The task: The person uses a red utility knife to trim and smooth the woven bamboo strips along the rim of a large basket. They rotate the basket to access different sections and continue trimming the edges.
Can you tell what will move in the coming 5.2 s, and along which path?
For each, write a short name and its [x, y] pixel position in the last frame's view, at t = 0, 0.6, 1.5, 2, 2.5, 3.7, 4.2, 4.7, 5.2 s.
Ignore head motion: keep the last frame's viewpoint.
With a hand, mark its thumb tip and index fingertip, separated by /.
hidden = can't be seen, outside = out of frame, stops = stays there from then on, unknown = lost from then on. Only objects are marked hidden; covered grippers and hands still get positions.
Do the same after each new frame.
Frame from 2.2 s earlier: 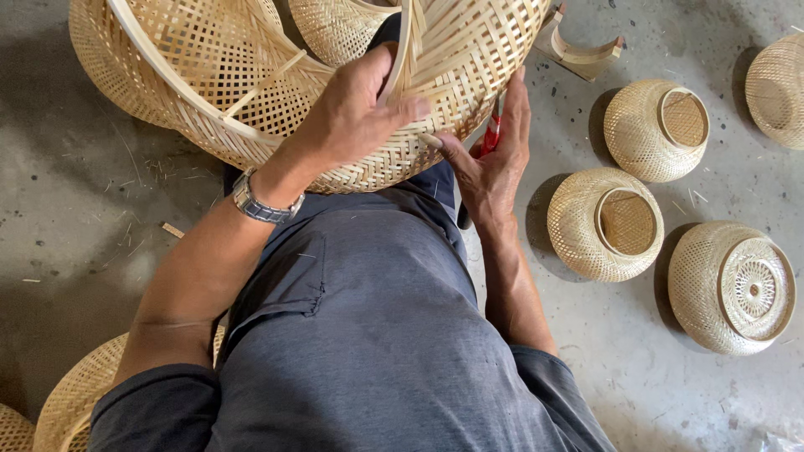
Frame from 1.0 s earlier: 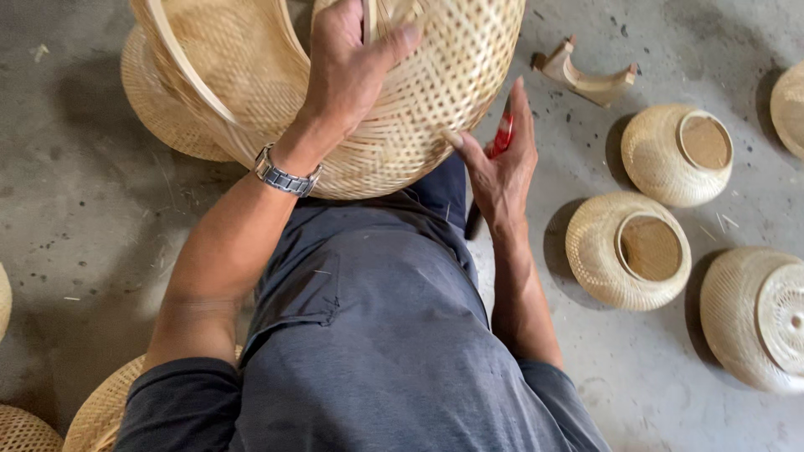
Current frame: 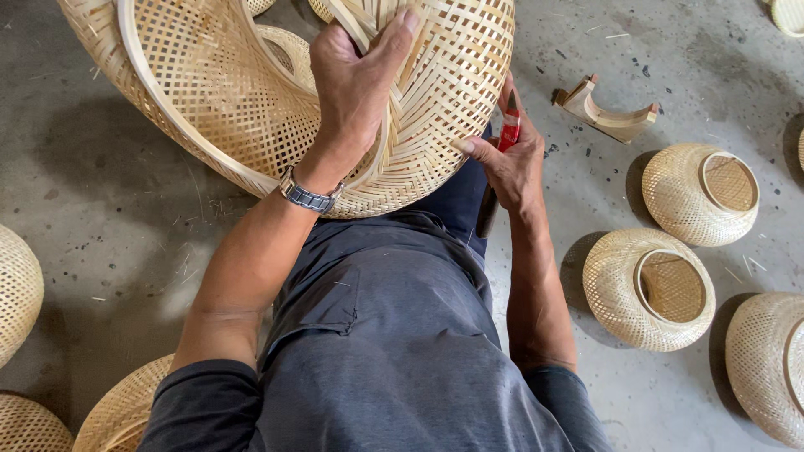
large woven bamboo basket: [291, 78] [295, 79] [252, 81] [260, 87] [249, 92] [245, 89] [259, 88] [260, 95] [260, 97]
red utility knife with dark handle: [505, 149] [505, 145] [486, 146] [479, 138] [511, 152] [454, 168] [506, 152] [475, 154] [474, 154]
left hand: [409, 25]/[409, 23] [366, 29]/[361, 70] [377, 67]/[377, 27] [370, 66]/[380, 31] [398, 89]/[357, 12] [400, 111]/[368, 45] [374, 53]/outside [350, 52]/[359, 12] [354, 57]/[372, 31]
right hand: [457, 143]/[504, 72] [461, 138]/[500, 71] [449, 130]/[489, 78] [437, 126]/[477, 64] [467, 126]/[491, 82] [412, 174]/[422, 81] [457, 146]/[488, 92] [423, 152]/[472, 80] [423, 152]/[469, 80]

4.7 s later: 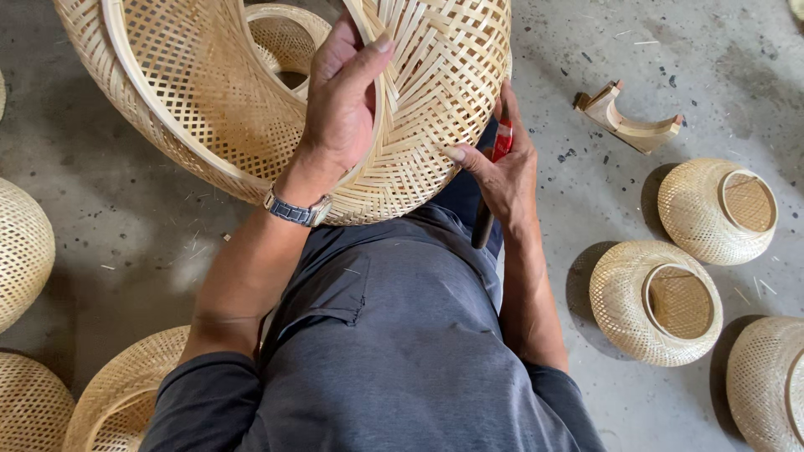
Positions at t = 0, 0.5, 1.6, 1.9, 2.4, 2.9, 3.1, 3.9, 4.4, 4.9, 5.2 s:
large woven bamboo basket: [286, 82] [286, 84] [277, 85] [268, 86] [263, 82] [290, 86] [294, 85] [282, 88] [272, 89] [251, 97] [258, 94]
red utility knife with dark handle: [499, 158] [498, 157] [493, 167] [479, 171] [478, 166] [512, 159] [492, 159] [492, 153] [496, 148] [529, 152] [485, 162]
left hand: [383, 44]/[395, 3] [386, 49]/[406, 23] [430, 104]/[416, 70] [427, 101]/[412, 67] [424, 96]/[414, 67] [376, 24]/[375, 20] [370, 14]/[370, 34] [404, 88]/[362, 5] [396, 70]/[390, 3] [389, 60]/outside [406, 82]/outside
right hand: [447, 152]/[503, 81] [446, 151]/[499, 81] [454, 157]/[468, 84] [441, 170]/[459, 80] [436, 168]/[455, 75] [472, 142]/[515, 95] [444, 153]/[498, 87] [444, 146]/[486, 80] [465, 126]/[489, 71] [498, 121]/[512, 88] [450, 154]/[452, 93]

